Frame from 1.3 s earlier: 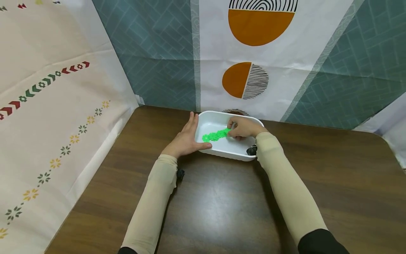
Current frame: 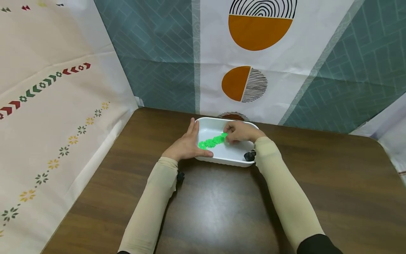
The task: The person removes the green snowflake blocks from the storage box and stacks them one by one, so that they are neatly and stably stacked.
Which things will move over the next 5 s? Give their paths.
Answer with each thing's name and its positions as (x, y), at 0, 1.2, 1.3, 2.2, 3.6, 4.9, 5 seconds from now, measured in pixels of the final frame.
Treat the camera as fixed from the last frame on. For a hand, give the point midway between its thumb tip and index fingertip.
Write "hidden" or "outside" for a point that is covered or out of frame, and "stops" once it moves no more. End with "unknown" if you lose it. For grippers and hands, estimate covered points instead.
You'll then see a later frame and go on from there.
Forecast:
green snowflake block: (224, 136) (244, 112) (247, 113) (280, 127) (281, 145) stops
right hand: (224, 137) (242, 111) (246, 112) (277, 127) (280, 144) (276, 128) (272, 123)

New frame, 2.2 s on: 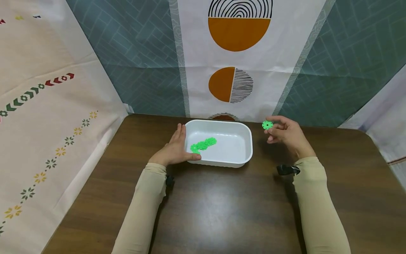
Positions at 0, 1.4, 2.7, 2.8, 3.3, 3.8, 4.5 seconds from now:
green snowflake block: (267, 125) (272, 143) stops
right hand: (265, 125) (271, 142) (265, 126) (260, 122) (230, 116) (213, 122) (211, 141)

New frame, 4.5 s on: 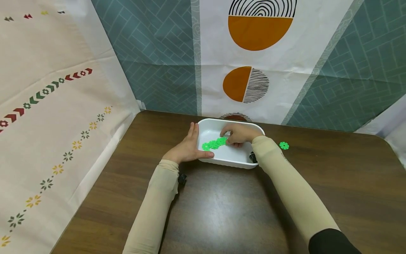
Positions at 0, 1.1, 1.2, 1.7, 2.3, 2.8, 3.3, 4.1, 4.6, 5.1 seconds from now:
green snowflake block: (223, 140) (223, 132) (223, 127) (233, 113) (251, 117) (266, 119) (274, 115) (287, 118) (286, 134) (285, 143)
right hand: (222, 141) (221, 132) (220, 128) (231, 114) (249, 117) (263, 119) (273, 116) (286, 118) (284, 133) (284, 141)

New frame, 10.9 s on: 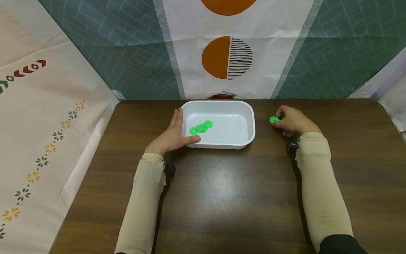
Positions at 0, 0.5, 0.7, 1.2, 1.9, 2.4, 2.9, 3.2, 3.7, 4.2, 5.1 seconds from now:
green snowflake block: (208, 124) (208, 124) (208, 124) (208, 124) (208, 124) (208, 124) (208, 124) (208, 124) (208, 122) (205, 112) (230, 97)
right hand: (274, 122) (274, 120) (278, 113) (276, 101) (255, 109) (214, 107) (207, 124) (208, 126) (210, 123) (204, 112) (231, 95)

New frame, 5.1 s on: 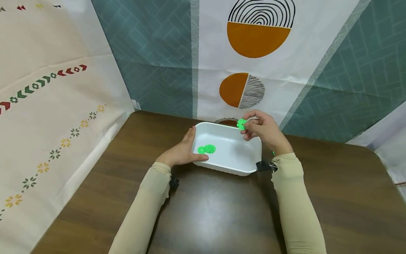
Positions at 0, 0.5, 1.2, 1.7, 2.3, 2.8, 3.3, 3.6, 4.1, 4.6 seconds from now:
green snowflake block: (242, 124) (271, 126) (279, 149) (278, 152) stops
right hand: (242, 123) (272, 125) (280, 147) (279, 151) stops

